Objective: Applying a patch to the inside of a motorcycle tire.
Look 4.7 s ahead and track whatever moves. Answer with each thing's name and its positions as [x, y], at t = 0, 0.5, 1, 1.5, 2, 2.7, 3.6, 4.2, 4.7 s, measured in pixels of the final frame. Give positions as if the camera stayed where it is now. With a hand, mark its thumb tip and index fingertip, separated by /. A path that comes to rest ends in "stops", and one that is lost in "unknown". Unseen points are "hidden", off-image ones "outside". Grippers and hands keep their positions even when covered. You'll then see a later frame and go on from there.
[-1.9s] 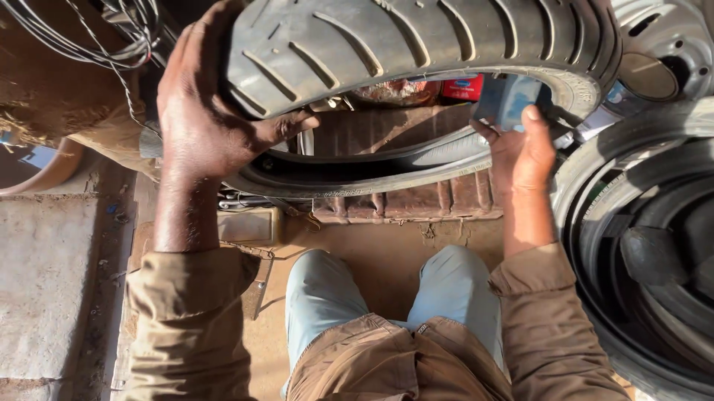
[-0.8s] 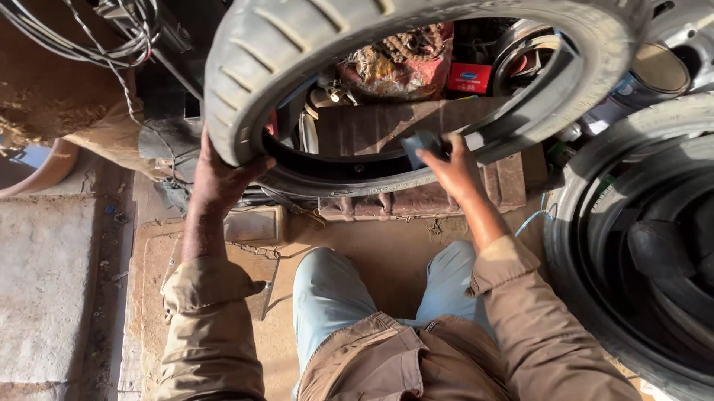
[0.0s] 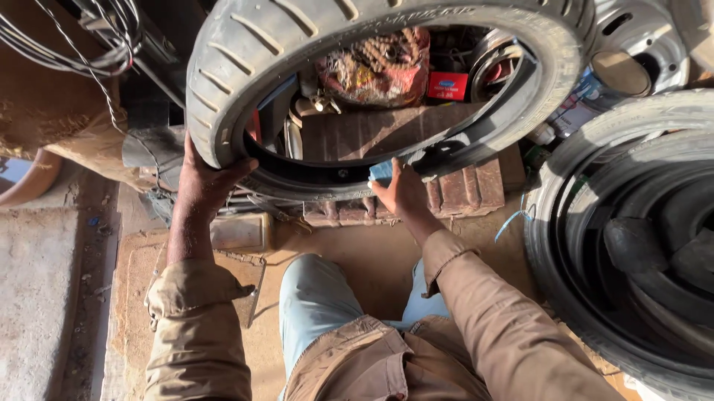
motorcycle tire with grooved tread: [390, 80] [390, 78] [396, 76] [395, 75] [396, 76] [398, 81] [387, 77] [348, 71] [364, 86]
blue and black rubber patch: [385, 172] [378, 162] [377, 166] [377, 167] [376, 164] [375, 166] [382, 162] [386, 162] [381, 155]
left hand: [256, 164]/[217, 115] [258, 164]/[211, 114] [256, 165]/[204, 114] [259, 164]/[208, 128] [255, 167]/[191, 137] [255, 164]/[195, 137] [312, 191]/[286, 182] [365, 175]/[350, 174] [368, 177]/[361, 161]
right hand: [372, 182]/[397, 156] [362, 167]/[390, 152] [397, 163]/[406, 152] [395, 174]/[385, 160] [397, 175]/[393, 147] [393, 165]/[391, 156] [397, 174]/[405, 164] [401, 173]/[406, 174] [394, 173]/[401, 173]

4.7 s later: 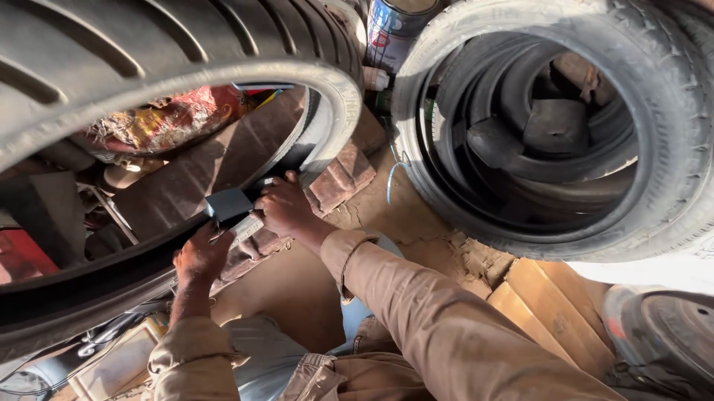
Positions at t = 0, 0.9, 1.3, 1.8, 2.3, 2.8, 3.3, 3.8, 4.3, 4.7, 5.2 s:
motorcycle tire with grooved tread: [156, 150] [212, 275] [259, 306] [274, 315] [275, 318] [275, 325] [275, 326] [264, 331] [277, 323] stops
blue and black rubber patch: [229, 205] [234, 212] [235, 215] [221, 210] [218, 207] [204, 217] [211, 229] [218, 222] [201, 223] [207, 224] [202, 228]
left hand: [232, 234]/[214, 220] [220, 235]/[215, 230] [219, 232]/[214, 225] [219, 224]/[222, 222] [192, 230]/[185, 207] [194, 212]/[203, 205] [195, 219]/[221, 218] [223, 229]/[197, 201] [166, 227]/[179, 197] [166, 233]/[176, 201] [170, 235]/[168, 211]
right hand: [253, 216]/[260, 210] [258, 224]/[260, 206] [256, 234]/[257, 223] [245, 209]/[238, 218] [235, 217]/[237, 231] [212, 238]/[210, 252] [215, 255]/[224, 262] [234, 205]/[226, 216] [252, 195]/[251, 221] [228, 224]/[250, 235] [238, 222]/[245, 239]

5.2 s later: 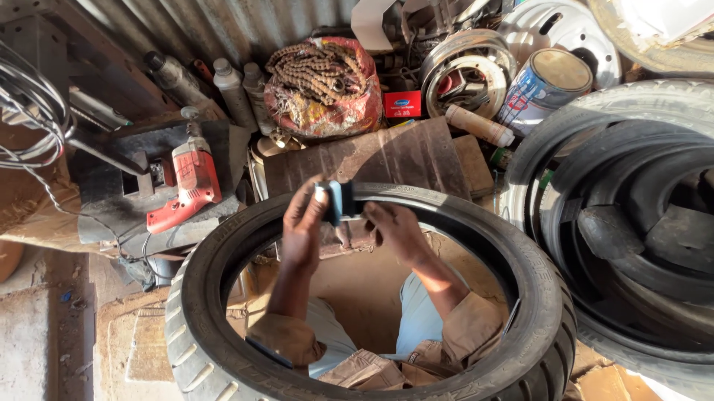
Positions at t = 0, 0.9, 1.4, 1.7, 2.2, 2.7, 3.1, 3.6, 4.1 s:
motorcycle tire with grooved tread: [370, 306] [375, 300] [381, 292] [368, 292] [340, 152] [338, 114] [335, 118] [341, 116] [342, 114]
blue and black rubber patch: [340, 200] [332, 211] [330, 215] [335, 213] [333, 205] [331, 198] stops
left hand: [321, 196]/[322, 178] [350, 216]/[316, 207] [352, 215]/[320, 229] [351, 214]/[325, 229] [347, 199]/[318, 213] [346, 197]/[317, 211] [331, 199]/[309, 208] [319, 213]/[311, 213] [316, 214]/[314, 216]
right hand: [368, 206]/[365, 223] [385, 224]/[379, 208] [390, 215]/[387, 215] [388, 220]/[387, 217] [352, 224]/[359, 211] [345, 218]/[362, 212] [344, 212]/[362, 212] stops

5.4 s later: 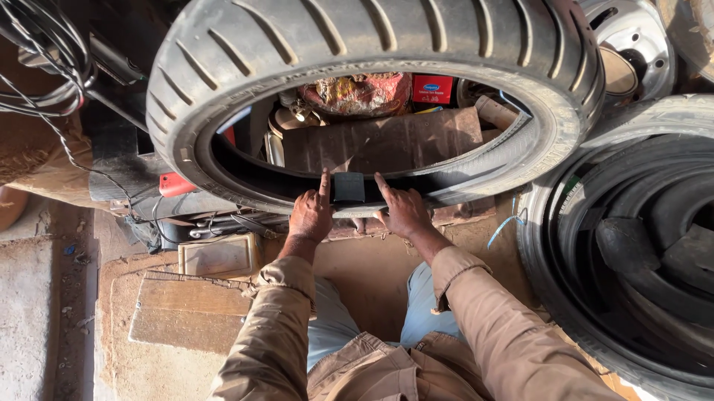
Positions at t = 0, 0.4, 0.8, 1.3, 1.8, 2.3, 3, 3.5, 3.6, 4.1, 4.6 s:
motorcycle tire with grooved tread: [376, 100] [381, 101] [392, 141] [394, 183] [397, 130] [384, 190] [408, 92] [417, 88] [398, 90] [400, 92] [422, 98]
blue and black rubber patch: [348, 187] [348, 187] [348, 193] [348, 199] [348, 204] [345, 199] [337, 187] hidden hidden hidden hidden
left hand: [334, 212]/[325, 170] [323, 210]/[343, 186] [328, 209]/[330, 196] [325, 212]/[325, 204] [325, 219]/[328, 207] [326, 214]/[326, 210] [301, 194]/[276, 183] [276, 166]/[196, 125] [272, 144]/[170, 83] [338, 92]/outside [298, 186]/[262, 178]
right hand: [376, 215]/[378, 175] [380, 216]/[362, 188] [387, 218]/[387, 203] [382, 211]/[381, 193] [382, 206]/[384, 199] [418, 349]/[382, 283] [582, 80]/[504, 38] [634, 88]/[585, 67] [570, 115]/[527, 105] [549, 143]/[626, 113] [567, 99]/[684, 54]

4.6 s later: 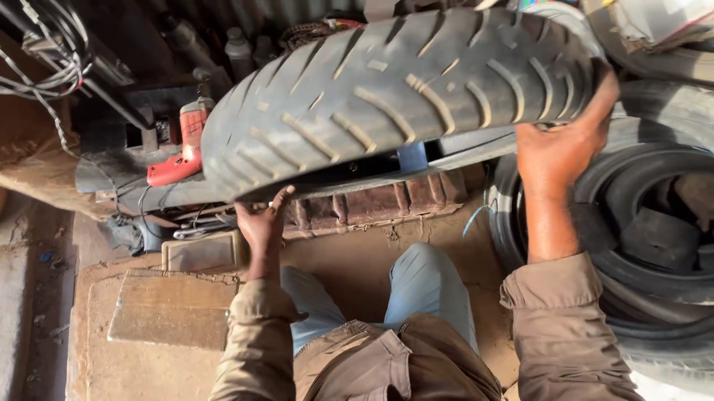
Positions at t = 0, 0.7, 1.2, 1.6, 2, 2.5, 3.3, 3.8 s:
motorcycle tire with grooved tread: [399, 106] [389, 114] [390, 92] [392, 88] [376, 92] [369, 92] [395, 91] [339, 92]
blue and black rubber patch: hidden hidden hidden hidden hidden hidden [518, 103] [500, 103]
left hand: [285, 189]/[251, 182] [279, 122]/[243, 65] [296, 75]/[278, 0] [286, 120]/[215, 47] [251, 173]/[192, 163] [252, 167]/[202, 164] [273, 128]/[212, 70] [235, 130]/[201, 121]
right hand: [520, 106]/[603, 69] [445, 170]/[454, 173] [485, 150]/[541, 139] [511, 116]/[578, 93] [502, 120]/[569, 102] [498, 106]/[564, 83] [462, 148]/[488, 142] [448, 258]/[454, 260]

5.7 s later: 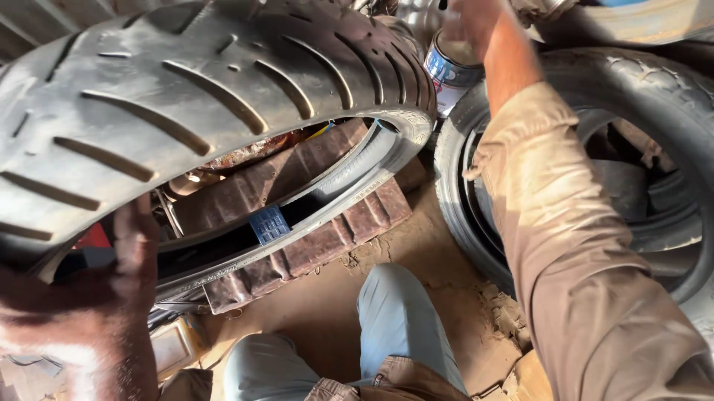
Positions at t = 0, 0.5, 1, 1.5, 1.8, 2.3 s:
motorcycle tire with grooved tread: [206, 145] [171, 193] [197, 175] [192, 162] [192, 137] [186, 175]
blue and black rubber patch: [385, 126] [370, 145] [362, 130] [355, 131] [369, 118] [372, 135]
left hand: [137, 226]/[53, 214] [127, 203]/outside [114, 229]/[77, 204] [106, 233]/[70, 213] [92, 221]/[42, 203] [149, 183]/outside

